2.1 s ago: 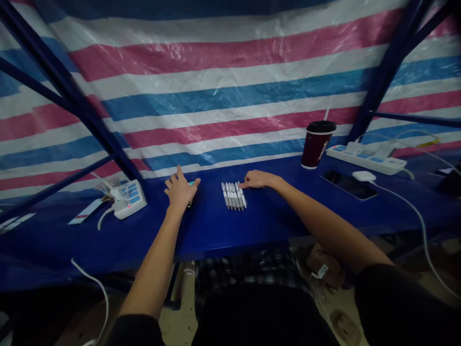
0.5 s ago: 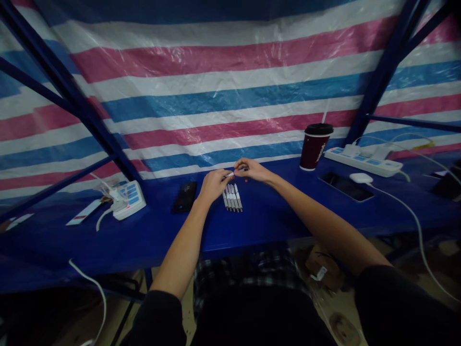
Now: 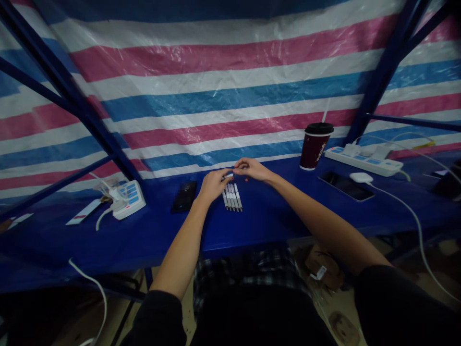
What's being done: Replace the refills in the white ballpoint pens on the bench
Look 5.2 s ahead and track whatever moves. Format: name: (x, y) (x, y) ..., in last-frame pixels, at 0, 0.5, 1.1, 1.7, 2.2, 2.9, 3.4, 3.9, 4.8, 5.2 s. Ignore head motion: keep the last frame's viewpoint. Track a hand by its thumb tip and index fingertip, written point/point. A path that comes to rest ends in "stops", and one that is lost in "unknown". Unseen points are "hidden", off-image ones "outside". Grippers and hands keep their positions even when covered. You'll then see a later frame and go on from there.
white ballpoint pen: (229, 176) (224, 173) (221, 174) (213, 170) (212, 172) (218, 172) (226, 175) stops
thin dark pen refill: hidden (235, 168) (237, 166) (246, 154) (246, 158) (236, 164) (236, 173) hidden hidden hidden
left hand: (232, 178)/(235, 172) (228, 175)/(232, 171) (224, 174)/(231, 170) (212, 162)/(211, 157) (210, 164)/(212, 159) (224, 172)/(224, 167) (233, 177)/(235, 172) (228, 174)/(229, 171) (229, 176)/(231, 172) (232, 177)/(234, 170)
right hand: (235, 174)/(235, 170) (243, 170)/(241, 165) (243, 158)/(246, 166) (251, 154)/(255, 158) (252, 159)/(254, 158) (245, 162)/(245, 160) (237, 172)/(239, 171) (245, 159)/(246, 161) (244, 171)/(241, 169) (238, 176)/(236, 172)

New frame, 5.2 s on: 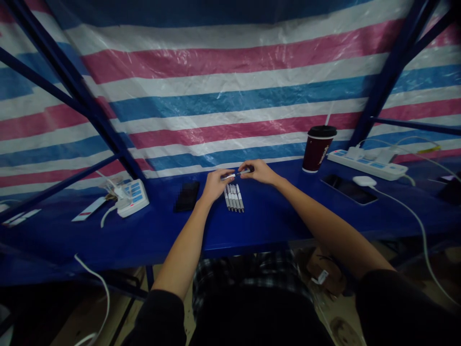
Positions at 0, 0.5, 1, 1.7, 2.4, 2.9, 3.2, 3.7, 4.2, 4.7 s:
white ballpoint pen: (228, 176) (231, 178) (233, 177) (233, 172) (228, 170) (214, 169) (213, 190) (224, 198) (223, 205) (223, 205)
white ballpoint pen with grey grip: (240, 197) (240, 197) (240, 197) (240, 197) (240, 197) (240, 197) (240, 197) (247, 196) (242, 168) (235, 178)
left hand: (234, 178)/(236, 171) (234, 179)/(237, 167) (235, 179)/(237, 169) (232, 172)/(231, 162) (230, 169)/(222, 155) (218, 167)/(206, 149) (212, 192)/(221, 192) (214, 201)/(228, 197) (237, 178)/(241, 163) (236, 182)/(237, 181)
right hand: (241, 177)/(238, 173) (236, 177)/(237, 177) (236, 175)/(240, 180) (233, 176)/(236, 180) (231, 176)/(233, 180) (232, 169)/(234, 177) (235, 172)/(239, 181) (241, 191)/(253, 193) (238, 173)/(242, 177) (237, 179)/(241, 187)

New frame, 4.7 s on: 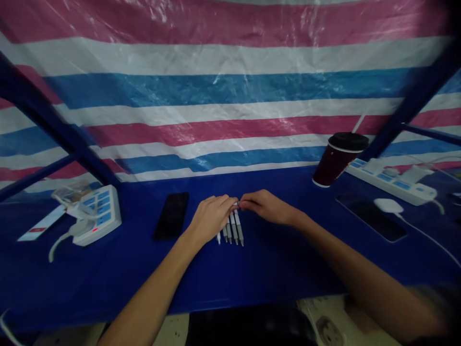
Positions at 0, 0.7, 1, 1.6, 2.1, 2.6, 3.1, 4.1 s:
white ballpoint pen with grey grip: (237, 204) (232, 202) (232, 203) (227, 203) (223, 199) (222, 190) (209, 186) (227, 197)
thin dark pen refill: hidden hidden hidden (239, 201) (239, 193) (242, 186) (248, 176) (240, 195)
left hand: (236, 206)/(238, 203) (235, 206)/(237, 203) (237, 207)/(239, 205) (233, 205)/(238, 202) (229, 198)/(233, 200) (225, 195)/(231, 182) (208, 181)/(208, 174) (231, 201)/(237, 188)
right hand: (239, 204)/(243, 213) (238, 198)/(240, 198) (237, 201)/(240, 198) (244, 201)/(244, 198) (249, 186)/(247, 192) (254, 181)/(257, 188) (260, 175)/(261, 182) (245, 193)/(246, 196)

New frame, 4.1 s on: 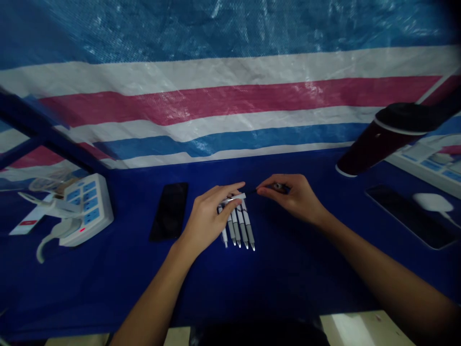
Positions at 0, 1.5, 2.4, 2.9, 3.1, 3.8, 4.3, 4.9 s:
white ballpoint pen with grey grip: (234, 199) (242, 203) (246, 203) (246, 205) (239, 196) (243, 202) (209, 212) (217, 220)
white ballpoint pen with grey grip: (247, 222) (247, 222) (247, 222) (247, 222) (247, 222) (247, 222) (247, 222) (266, 213)
left hand: (239, 201)/(247, 185) (245, 202)/(250, 186) (247, 208)/(255, 197) (246, 211)/(245, 205) (239, 195)/(231, 172) (239, 195)/(231, 167) (211, 186)/(213, 177) (214, 193)/(214, 180)
right hand: (257, 191)/(257, 193) (252, 205)/(249, 201) (251, 206)/(250, 204) (250, 202)/(258, 215) (246, 206)/(245, 219) (246, 208)/(245, 219) (241, 208)/(259, 221) (255, 206)/(271, 215)

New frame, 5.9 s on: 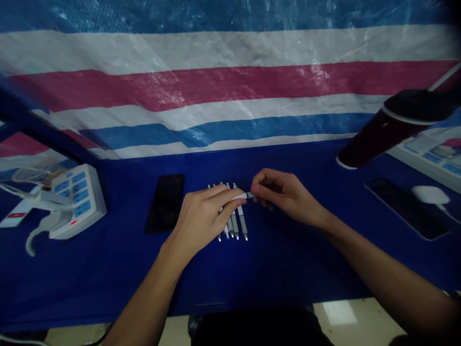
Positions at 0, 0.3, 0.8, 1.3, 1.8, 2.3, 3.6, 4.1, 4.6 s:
white ballpoint pen with grey grip: (243, 196) (242, 196) (240, 197) (233, 201) (225, 193) (229, 195) (216, 191) (226, 198) (225, 197)
thin dark pen refill: hidden hidden hidden hidden (243, 187) (246, 188) (248, 181) (246, 196) (254, 191)
left hand: (242, 201)/(247, 195) (243, 201)/(246, 194) (243, 201)/(246, 193) (241, 200)/(242, 207) (229, 194)/(239, 191) (236, 196)/(245, 189) (229, 191)/(226, 183) (245, 202)/(242, 194) (242, 196)/(239, 192)
right hand: (252, 191)/(252, 193) (249, 197)/(250, 184) (246, 198)/(248, 194) (248, 202)/(242, 199) (265, 181)/(256, 176) (251, 187)/(252, 191) (264, 173)/(270, 180) (250, 195)/(252, 195) (281, 156)/(267, 169)

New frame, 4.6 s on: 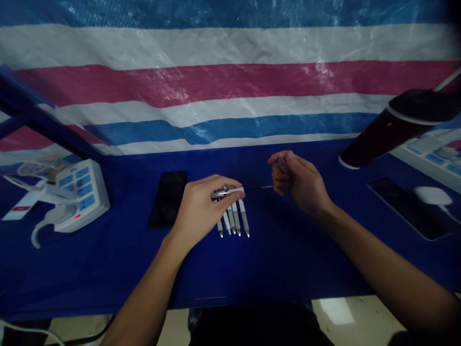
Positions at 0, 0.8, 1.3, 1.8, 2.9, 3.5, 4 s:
white ballpoint pen with grey grip: (228, 192) (224, 188) (236, 195) (240, 194) (242, 195) (243, 199) (238, 192)
thin dark pen refill: (257, 187) (248, 182) hidden hidden hidden hidden hidden
left hand: (245, 192)/(243, 189) (237, 186)/(235, 184) (250, 196)/(250, 196) (247, 196)/(248, 189) (247, 198)/(248, 194) (248, 200)/(248, 198) (238, 185)/(231, 153)
right hand: (285, 153)/(271, 166) (262, 184)/(263, 178) (250, 200)/(248, 195) (249, 196)/(248, 193) (249, 196)/(251, 202) (251, 200)/(251, 206) (243, 206)/(241, 216)

